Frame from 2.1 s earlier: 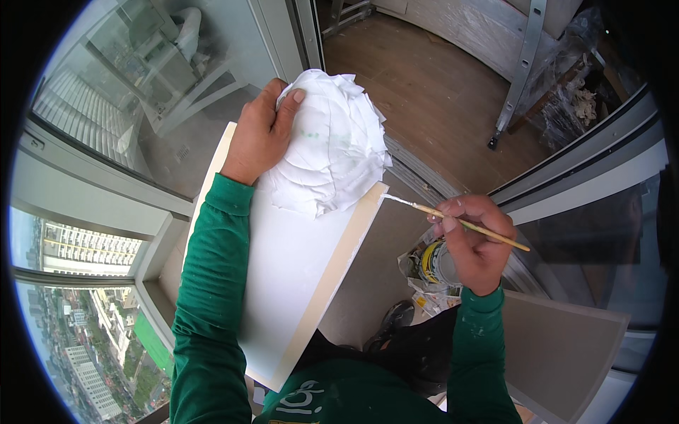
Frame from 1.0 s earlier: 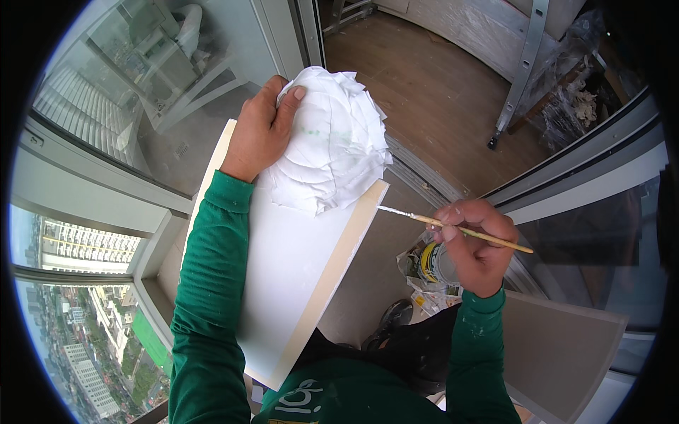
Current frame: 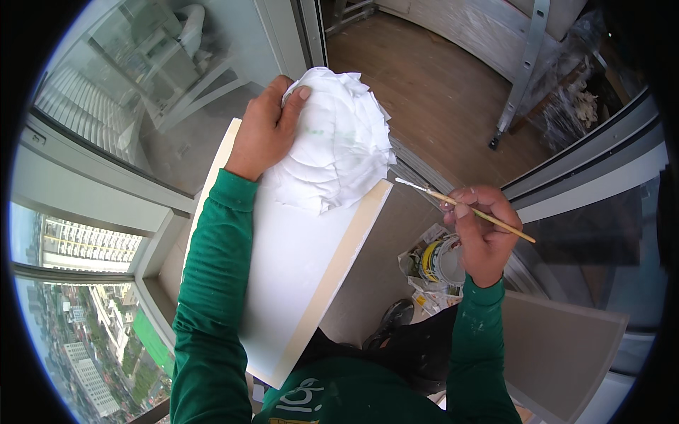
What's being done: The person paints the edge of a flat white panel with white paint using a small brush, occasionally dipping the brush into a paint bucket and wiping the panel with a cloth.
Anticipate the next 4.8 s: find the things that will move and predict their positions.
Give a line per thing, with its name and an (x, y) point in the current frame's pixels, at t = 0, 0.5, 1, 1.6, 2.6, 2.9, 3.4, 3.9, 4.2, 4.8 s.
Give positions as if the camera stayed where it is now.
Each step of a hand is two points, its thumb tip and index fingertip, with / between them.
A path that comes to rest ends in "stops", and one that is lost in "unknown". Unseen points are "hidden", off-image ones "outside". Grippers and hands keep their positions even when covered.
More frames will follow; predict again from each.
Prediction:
white panel with taped edges: (276, 244) (272, 244) (271, 244) (271, 243) (253, 243) (249, 237) (252, 233) (249, 231) (263, 227) (297, 250)
small wooden paintbrush: (467, 208) (458, 220) (455, 222) (457, 221) (493, 185) (435, 188) (402, 225) (387, 265) (404, 289) (426, 312)
crumpled white cloth: (332, 141) (329, 140) (328, 140) (329, 140) (293, 131) (288, 122) (278, 116) (265, 120) (250, 119) (240, 125)
left hand: (306, 89)/(293, 96) (305, 91)/(293, 98) (306, 91)/(294, 96) (307, 89)/(295, 95) (267, 87)/(263, 97) (262, 86)/(255, 92) (251, 90)/(242, 95) (236, 98)/(229, 104) (222, 101)/(216, 108) (207, 116)/(202, 122)
right hand: (458, 207)/(460, 199) (447, 219)/(453, 209) (442, 219)/(449, 209) (444, 217)/(450, 208) (499, 188)/(487, 169) (434, 184)/(419, 170) (384, 228)/(384, 211) (371, 269)/(371, 248) (400, 294)/(390, 270) (402, 323)/(420, 283)

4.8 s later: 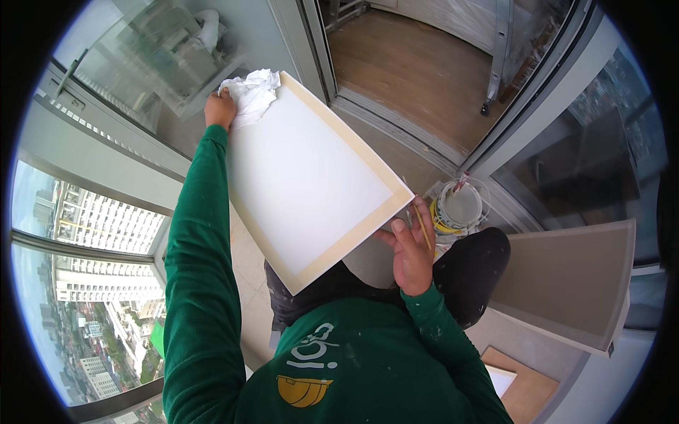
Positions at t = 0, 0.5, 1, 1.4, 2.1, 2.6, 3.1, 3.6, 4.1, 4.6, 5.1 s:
white panel with taped edges: (299, 178) (311, 172) (321, 181) (317, 182) (301, 179) (289, 181) (288, 186) (281, 178) (271, 172) (261, 175) (252, 187)
small wooden paintbrush: (419, 217) (426, 192) (432, 185) (429, 170) (410, 157) (399, 146) (388, 142) (391, 103) (381, 194) (351, 223) (329, 239)
crumpled white cloth: (251, 95) (236, 111) (222, 146) (219, 163) (276, 221) (309, 292) (290, 286) (290, 286) (290, 286) (308, 263) (294, 285)
left hand: (225, 87)/(220, 95) (210, 113)/(205, 122) (203, 162)/(203, 167) (211, 181)/(206, 180) (246, 200)/(257, 189) (289, 291)/(304, 281) (311, 201)/(319, 169) (307, 202)/(320, 178) (287, 161)/(291, 140) (275, 135)/(272, 120) (267, 127)/(263, 118)
right hand: (395, 221)/(411, 194) (403, 191)/(418, 174) (401, 187)/(421, 165) (396, 176)/(414, 154) (380, 167)/(396, 144) (369, 161)/(386, 136) (359, 160)/(375, 132) (375, 108)/(376, 100) (358, 200)/(369, 173) (323, 246)/(342, 209) (306, 273)/(317, 228)

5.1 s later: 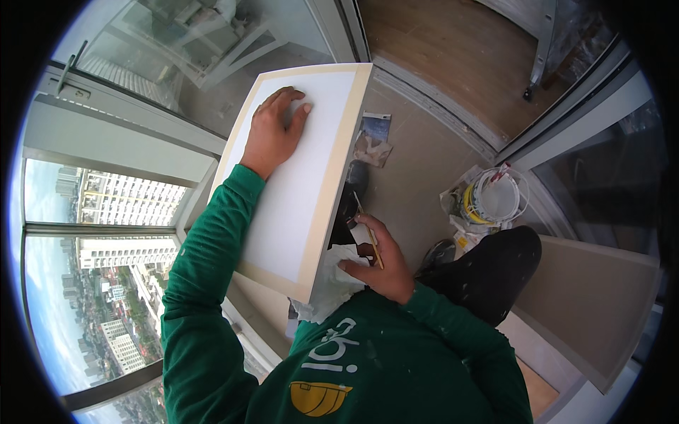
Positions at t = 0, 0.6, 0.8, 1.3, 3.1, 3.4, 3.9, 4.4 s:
white panel with taped edges: (289, 172) (281, 167) (279, 168) (275, 171) (291, 158) (294, 161) (291, 159) (287, 163)
small wooden paintbrush: (369, 230) (494, 187) (544, 194) (494, 204) (534, 228) (543, 225) (510, 122) (423, 216)
crumpled white cloth: (333, 282) (350, 249) stops
left hand: (305, 107)/(299, 95) (273, 112)/(269, 101) (265, 116)/(267, 105) (257, 127)/(259, 115) (279, 114)/(281, 102) (295, 109)/(293, 96) (304, 105)/(300, 92) (304, 106)/(293, 94)
right hand: (344, 264)/(357, 217) (484, 189)/(478, 175) (536, 187)/(526, 182) (490, 205)/(487, 204) (524, 225)/(522, 222) (548, 224)/(544, 218) (525, 123)/(519, 112) (413, 221)/(414, 209)

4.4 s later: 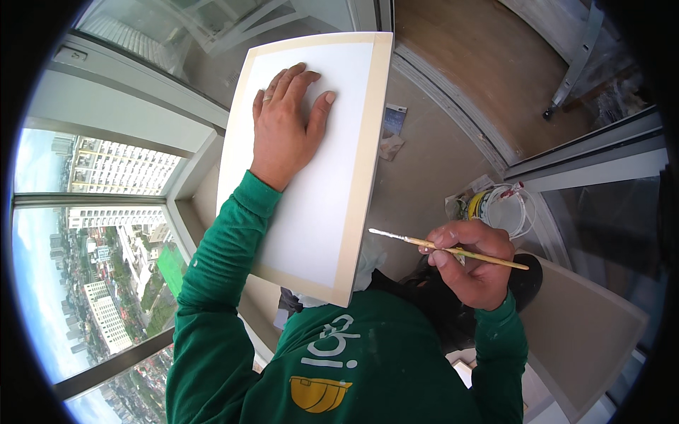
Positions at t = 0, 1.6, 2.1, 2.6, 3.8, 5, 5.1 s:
white panel with taped edges: (300, 159) hidden (315, 148) hidden hidden (318, 151) (318, 154)
small wooden paintbrush: (450, 249) (486, 117) (486, 118) (487, 117) (486, 123) (490, 119) (491, 118)
right hand: (437, 252)/(442, 241) (475, 113)/(475, 105) (473, 113)/(473, 105) (473, 113)/(472, 106) (472, 118)/(470, 114) (474, 111)/(474, 106) (477, 108)/(477, 105)

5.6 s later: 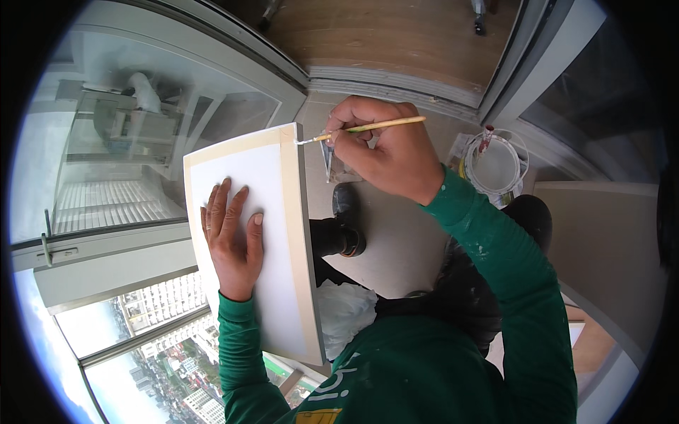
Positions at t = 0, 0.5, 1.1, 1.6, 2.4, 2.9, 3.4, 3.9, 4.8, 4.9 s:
right hand: (338, 134)/(336, 133) (337, 126)/(334, 125) (337, 143)/(334, 142) (335, 153)/(337, 147) (339, 138)/(338, 132) (337, 154)/(339, 149) (342, 133)/(341, 127) (340, 146)/(340, 142) stops

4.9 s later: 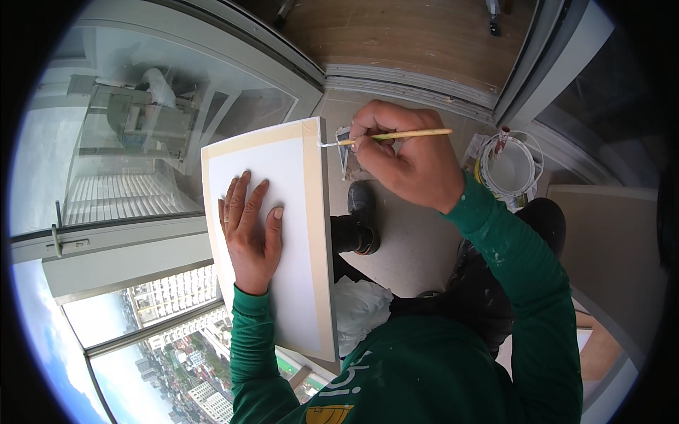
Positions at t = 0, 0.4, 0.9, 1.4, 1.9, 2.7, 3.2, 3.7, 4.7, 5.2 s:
small wooden paintbrush: (384, 137) (387, 144) (550, 104) (518, 170) (513, 171) (541, 176) (546, 180) (511, 171) (532, 171) (550, 182)
right hand: (362, 142)/(361, 140) (365, 153)/(361, 152) (546, 100)/(541, 96) (512, 172)/(509, 169) (507, 174)/(503, 174) (540, 177)/(536, 173) (541, 182)/(538, 178) (506, 172)/(501, 172) (528, 176)/(526, 173) (546, 188)/(544, 183)

